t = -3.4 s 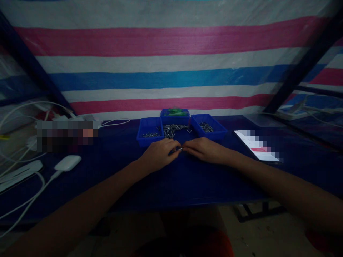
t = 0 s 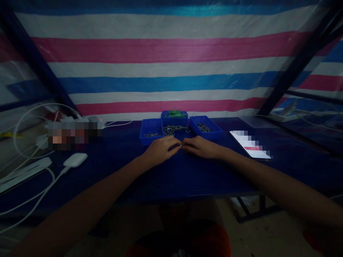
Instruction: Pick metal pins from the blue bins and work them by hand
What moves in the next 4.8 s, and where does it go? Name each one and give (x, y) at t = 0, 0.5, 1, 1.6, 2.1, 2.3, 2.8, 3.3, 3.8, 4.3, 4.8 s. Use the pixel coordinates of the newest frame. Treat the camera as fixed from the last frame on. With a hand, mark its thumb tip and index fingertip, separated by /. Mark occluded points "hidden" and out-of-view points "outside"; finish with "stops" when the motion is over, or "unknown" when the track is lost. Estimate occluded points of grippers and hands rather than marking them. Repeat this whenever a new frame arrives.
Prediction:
left hand: (179, 148)/(181, 146) (177, 151)/(176, 150) (179, 151)/(176, 151) (176, 149)/(173, 152) (175, 149)/(172, 152) (175, 147)/(173, 149) (176, 146)/(173, 150) stops

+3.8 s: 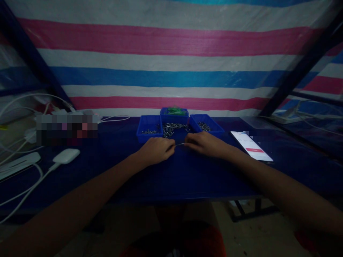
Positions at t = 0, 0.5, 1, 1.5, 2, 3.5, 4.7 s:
thin metal pin: (180, 144) (180, 145) (181, 147) (181, 147) (180, 144) (182, 147) (195, 122)
right hand: (186, 146)/(187, 146) (185, 146)/(189, 149) (186, 150)/(188, 149) (188, 150)/(188, 149) (186, 145)/(189, 148) (188, 150)/(188, 149) (199, 128)/(197, 128)

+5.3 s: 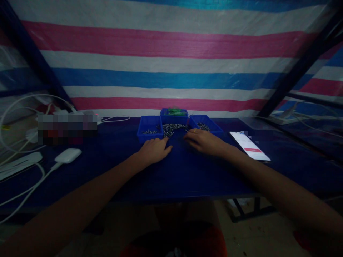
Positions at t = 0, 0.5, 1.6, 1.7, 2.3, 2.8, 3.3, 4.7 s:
left hand: (172, 147)/(168, 140) (175, 151)/(173, 143) (177, 153)/(176, 152) (177, 153)/(176, 152) (179, 152)/(179, 151) (178, 154)/(180, 152) (178, 151)/(177, 151) (175, 146)/(172, 149)
right hand: (189, 142)/(184, 141) (187, 149)/(183, 148) (186, 148)/(185, 149) (186, 148)/(185, 150) (185, 153)/(185, 155) (184, 154)/(184, 153) (184, 150)/(185, 153) (186, 146)/(189, 150)

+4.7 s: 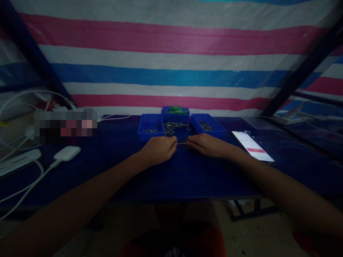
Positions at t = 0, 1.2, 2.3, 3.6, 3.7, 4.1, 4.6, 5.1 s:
left hand: (176, 145)/(173, 148) (174, 148)/(174, 147) (183, 149)/(184, 147) (175, 147)/(172, 148) (174, 147)/(172, 148) (173, 148)/(172, 149) (177, 145)/(173, 147) (179, 145)/(177, 147)

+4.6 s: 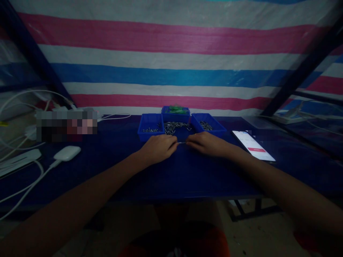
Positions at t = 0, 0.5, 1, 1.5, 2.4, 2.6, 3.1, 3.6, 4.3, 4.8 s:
left hand: (177, 144)/(173, 147) (180, 145)/(177, 146) (183, 150)/(184, 149) (180, 151)/(177, 151) (176, 146)/(174, 147) (176, 146)/(174, 147) (175, 147)/(174, 147) (176, 142)/(175, 144) (181, 146)/(183, 144) (180, 149)/(180, 146)

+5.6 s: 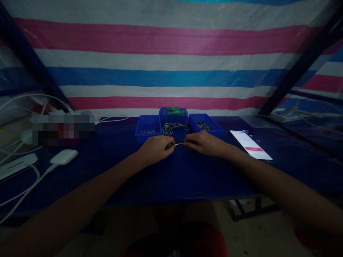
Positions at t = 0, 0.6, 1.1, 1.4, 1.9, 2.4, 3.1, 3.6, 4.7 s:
thin metal pin: (179, 143) (178, 142) (178, 142) (179, 142) (179, 145) (179, 142) (179, 144) (179, 142) (182, 135)
left hand: (174, 147)/(173, 148) (173, 144)/(172, 145) (174, 143)/(170, 149) (174, 145)/(173, 146) (171, 149)/(171, 148) (174, 143)/(172, 148) (175, 147)/(174, 147) (174, 145)/(174, 146) (173, 137)/(173, 145)
right hand: (185, 145)/(185, 147) (184, 144)/(186, 147) (184, 144)/(187, 147) (185, 145)/(185, 146) (186, 148)/(186, 149) (184, 143)/(188, 147) (185, 146)/(186, 147) (185, 145)/(186, 146) (189, 138)/(188, 139)

